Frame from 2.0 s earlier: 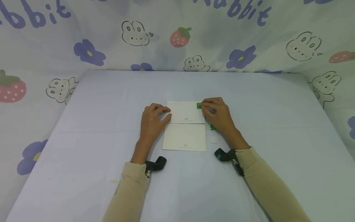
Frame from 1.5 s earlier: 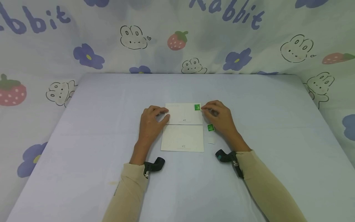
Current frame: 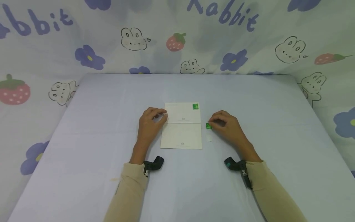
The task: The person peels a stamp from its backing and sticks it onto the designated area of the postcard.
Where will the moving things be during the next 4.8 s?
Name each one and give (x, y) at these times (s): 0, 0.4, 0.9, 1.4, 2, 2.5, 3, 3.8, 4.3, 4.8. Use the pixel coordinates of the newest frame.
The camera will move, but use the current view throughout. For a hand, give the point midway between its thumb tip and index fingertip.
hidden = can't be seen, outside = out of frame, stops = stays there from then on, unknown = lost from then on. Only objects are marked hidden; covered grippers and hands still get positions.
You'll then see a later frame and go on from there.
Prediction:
green postage stamp: (209, 126) (208, 126) (209, 128) (210, 132) (210, 135) (210, 138) (211, 142) (212, 146) (211, 145) (203, 148)
left hand: (160, 114) (160, 117) (161, 119) (162, 125) (163, 128) (166, 132) (170, 136) (180, 143) (187, 148) (195, 150)
right hand: (204, 123) (204, 123) (205, 125) (206, 129) (207, 132) (206, 136) (208, 139) (209, 145) (208, 144) (199, 149)

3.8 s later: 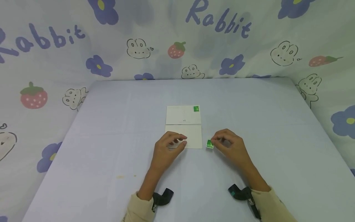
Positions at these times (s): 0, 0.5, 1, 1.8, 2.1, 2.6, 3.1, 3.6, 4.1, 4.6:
green postage stamp: (210, 144) (210, 143) (201, 145) (197, 145) (198, 144) stops
small white stamp backing paper: hidden hidden hidden hidden (201, 145) (202, 144) (207, 141) (212, 136) (211, 138) hidden
left hand: (180, 142) (187, 146) (194, 148) (191, 145) stops
right hand: (207, 143) (207, 142) (198, 146) (193, 149) (196, 146) (199, 145) (203, 141) (210, 136) (205, 140) (199, 145)

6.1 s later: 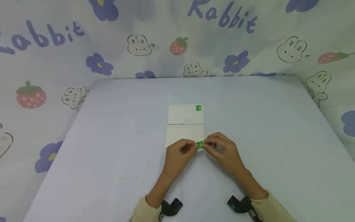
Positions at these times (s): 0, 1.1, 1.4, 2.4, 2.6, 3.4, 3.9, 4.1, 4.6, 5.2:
green postage stamp: (200, 146) (204, 137) (205, 136) (204, 129) (204, 129) (201, 129) stops
left hand: (192, 147) (175, 138) (171, 137) (166, 139) stops
right hand: (199, 147) (202, 139) (202, 137) (202, 129) (201, 129) (198, 129) (199, 126) (198, 128) stops

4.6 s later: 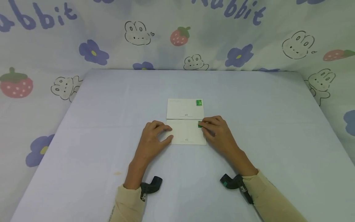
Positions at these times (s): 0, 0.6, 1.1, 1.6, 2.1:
right hand: (196, 127) (196, 126) (199, 124) (196, 127) (203, 121)

